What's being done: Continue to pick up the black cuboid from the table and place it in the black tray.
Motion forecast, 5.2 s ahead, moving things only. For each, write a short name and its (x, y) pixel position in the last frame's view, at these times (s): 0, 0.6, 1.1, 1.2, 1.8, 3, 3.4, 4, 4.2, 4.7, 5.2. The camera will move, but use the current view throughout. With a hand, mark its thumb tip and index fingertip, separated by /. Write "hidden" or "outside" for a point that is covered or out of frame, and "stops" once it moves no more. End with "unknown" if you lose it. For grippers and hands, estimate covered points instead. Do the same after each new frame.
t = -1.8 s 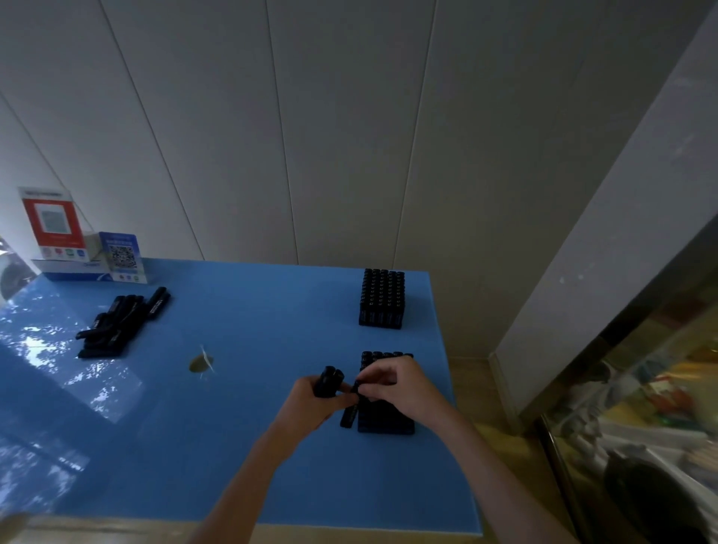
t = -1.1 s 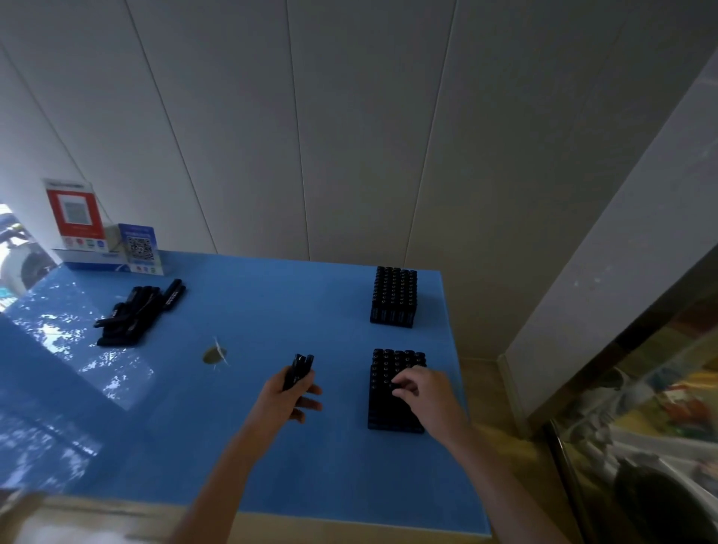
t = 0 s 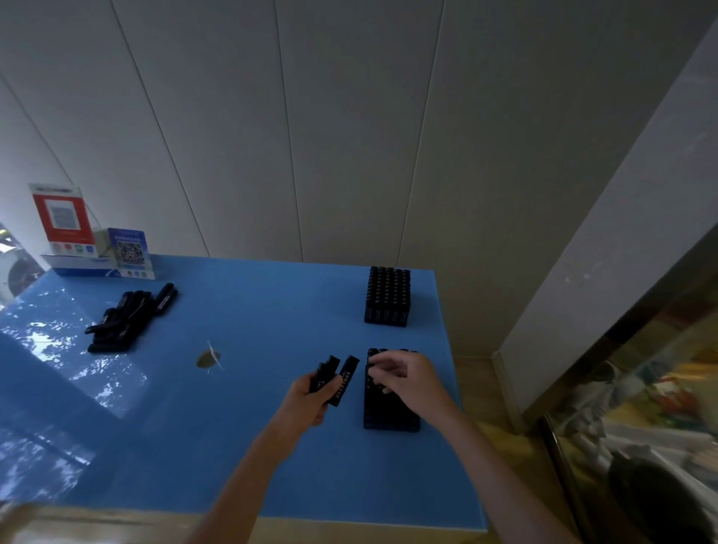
black cuboid lighter: (343, 379) (362, 389) (402, 389) (399, 391) (398, 394) hidden hidden hidden hidden hidden hidden
black cuboid lighter: hidden hidden (320, 367) (318, 368) (315, 372) (374, 390) (406, 391) (408, 395) (409, 396) hidden hidden
black cuboid lighter: (323, 375) (341, 382) (308, 374) (304, 376) (298, 377) (349, 381) (327, 377) (319, 380) (324, 380) (373, 377) (405, 385)
left hand: (340, 379)/(338, 388) (359, 385)/(360, 392) (321, 376)/(324, 370) (317, 377)/(317, 371) (311, 375)/(313, 375) (362, 383)/(364, 390) (333, 381)/(340, 381) (322, 387)/(328, 384) (329, 389)/(333, 382) (374, 383)/(372, 377) (361, 378)/(365, 368)
right hand: (371, 370)/(369, 362) (376, 370)/(375, 366) (398, 390)/(395, 383) (398, 392)/(393, 384) (394, 394)/(392, 384) (395, 380)/(394, 372) (413, 381)/(409, 373) (407, 397)/(407, 391) (407, 396)/(407, 390) (391, 368)/(390, 364) (409, 372)/(407, 368)

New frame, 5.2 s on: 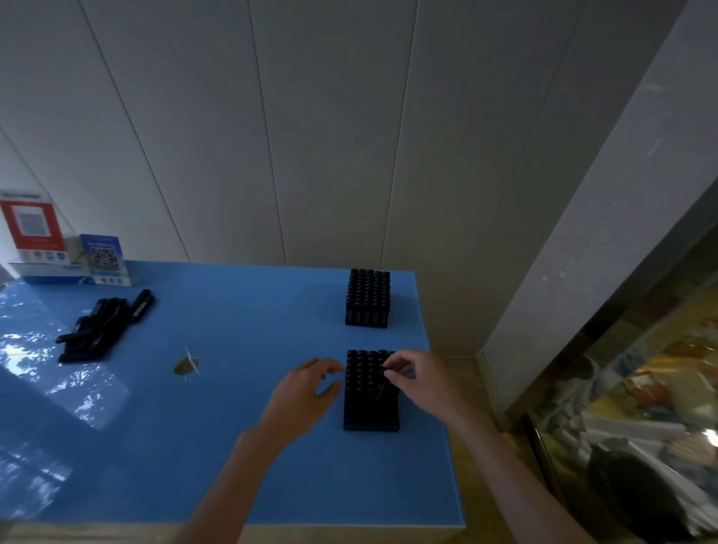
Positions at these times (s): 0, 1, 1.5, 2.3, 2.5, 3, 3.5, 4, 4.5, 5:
black cuboid lighter: (383, 385) (398, 394) hidden hidden hidden hidden hidden hidden hidden hidden
left hand: (338, 380)/(342, 370) (309, 379)/(310, 366) (308, 367)/(309, 351) (41, 460)/(50, 434) outside outside outside (54, 348)/(74, 329) (74, 327)/(59, 311) (88, 328)/(61, 325)
right hand: (386, 372)/(384, 369) (397, 395)/(394, 390) (382, 365)/(381, 362) (191, 397)/(196, 389) (126, 414)/(134, 404) (64, 395)/(75, 390) (86, 340)/(94, 339) (125, 329)/(128, 330) (132, 327)/(135, 329) (131, 323)/(136, 324)

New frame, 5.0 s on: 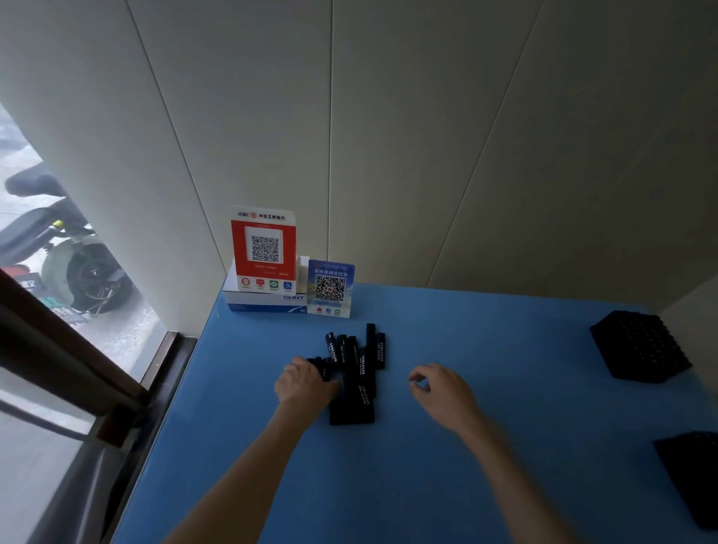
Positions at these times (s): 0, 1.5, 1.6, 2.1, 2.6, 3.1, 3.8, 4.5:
black cuboid lighter: hidden (421, 368) (439, 382) (604, 535) outside outside outside outside
black cuboid lighter: (371, 340) (411, 361) (429, 374) (583, 509) outside outside outside (717, 525)
black cuboid lighter: (319, 366) (273, 357) (291, 363) (402, 416) outside outside outside (709, 526)
left hand: (340, 378)/(300, 370) (299, 358)/(290, 364) (315, 365)/(306, 370) (430, 425)/(417, 429) outside outside outside outside
right hand: (413, 382)/(411, 381) (409, 362)/(407, 367) (424, 371)/(423, 379) (580, 508)/(571, 504) outside outside outside outside

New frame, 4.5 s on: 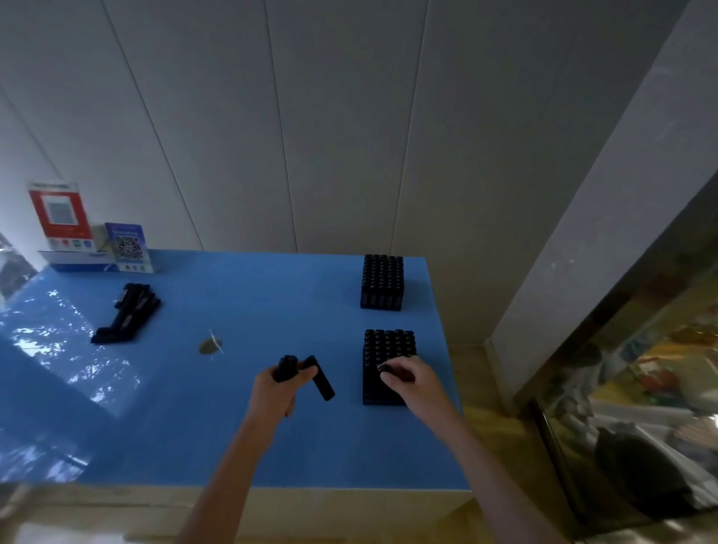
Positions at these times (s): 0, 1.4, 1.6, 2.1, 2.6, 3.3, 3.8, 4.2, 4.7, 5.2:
black cuboid lighter: (395, 372) (374, 377) (375, 377) hidden hidden hidden hidden hidden hidden hidden
black cuboid lighter: (321, 379) (313, 370) (324, 367) (360, 373) (371, 375) (385, 375) (386, 377) hidden hidden hidden
black cuboid lighter: hidden hidden hidden hidden hidden (300, 354) (317, 358) (355, 356) (371, 364) (398, 369)
black cuboid lighter: (286, 369) (281, 362) (291, 359) (331, 355) (323, 360) (284, 362) (296, 359) (325, 355) (331, 353) (303, 354)
left hand: (312, 368)/(308, 372) (306, 361)/(303, 360) (318, 359)/(314, 358) (363, 361)/(355, 363) (352, 372)/(342, 368) (304, 354)/(303, 362) (316, 359)/(318, 364) (358, 366)/(350, 360) (355, 362)/(348, 359) (317, 356)/(320, 354)
right hand: (382, 374)/(380, 370) (373, 373)/(370, 370) (373, 374)/(370, 368) (359, 351)/(367, 360) (381, 361)/(377, 359) (385, 371)/(381, 364) (382, 371)/(380, 368) (371, 346)/(376, 352) (388, 355)/(389, 350) (396, 370)/(393, 361)

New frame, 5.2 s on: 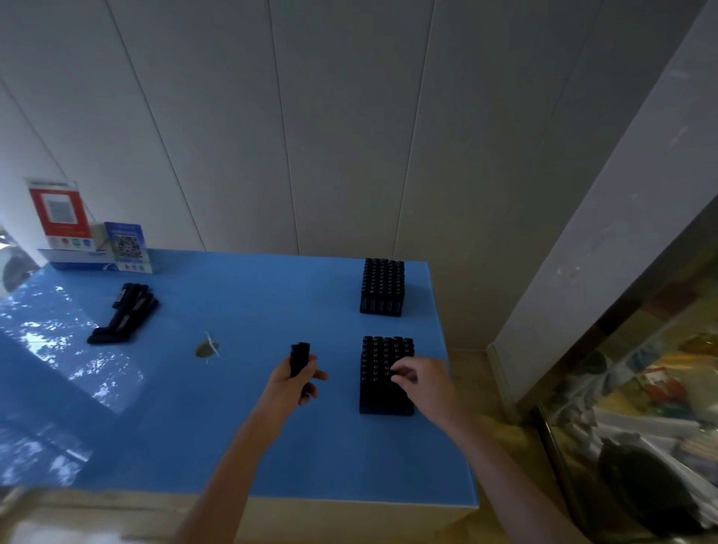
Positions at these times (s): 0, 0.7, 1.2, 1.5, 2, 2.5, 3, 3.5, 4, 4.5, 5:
black cuboid lighter: hidden (320, 365) (364, 375) (370, 381) (399, 383) (402, 381) (403, 384) hidden hidden hidden hidden
black cuboid lighter: (298, 361) (303, 366) (342, 368) (347, 372) (315, 366) (305, 369) (317, 369) (373, 372) (389, 381) (416, 378) (416, 383)
left hand: (312, 363)/(316, 361) (317, 366)/(322, 361) (353, 367)/(361, 379) (358, 371)/(366, 380) (322, 371)/(327, 370) (313, 378)/(313, 375) (318, 384)/(320, 386) (372, 386)/(372, 375) (375, 385)/(375, 372) (319, 369)/(321, 356) (315, 371)/(317, 358)
right hand: (393, 379)/(390, 370) (394, 384)/(388, 377) (381, 371)/(372, 351) (382, 382)/(377, 365) (403, 375)/(401, 365) (401, 385)/(398, 373) (404, 386)/(398, 378) (388, 362)/(391, 368) (400, 371)/(401, 367) (417, 379)/(415, 374) (413, 387)/(411, 381)

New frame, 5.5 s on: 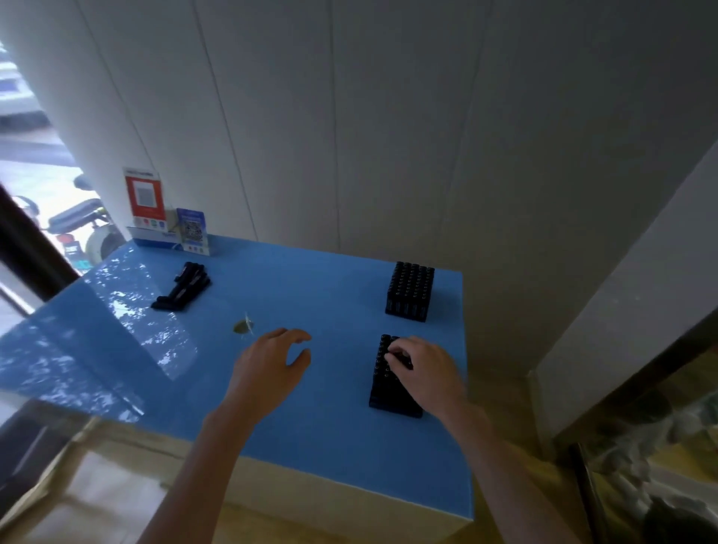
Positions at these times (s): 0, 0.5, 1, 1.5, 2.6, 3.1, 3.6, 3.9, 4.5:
bunch of black cuboid lighters: (167, 304) (167, 304) (167, 304) (167, 304) (163, 306) (143, 306) (153, 307) (153, 291) (160, 286)
left hand: (306, 347)/(309, 335) (189, 369)/(195, 353) (19, 382)/(32, 366) (7, 330)/(15, 320) (156, 310)/(157, 305) (137, 310)/(127, 307) (144, 311)/(150, 300) (143, 298)/(144, 297) (168, 286)/(155, 284)
right hand: (388, 352)/(389, 350) (284, 352)/(287, 343) (164, 370)/(174, 359) (162, 331)/(170, 320) (198, 288)/(205, 282) (205, 288)/(210, 284) stops

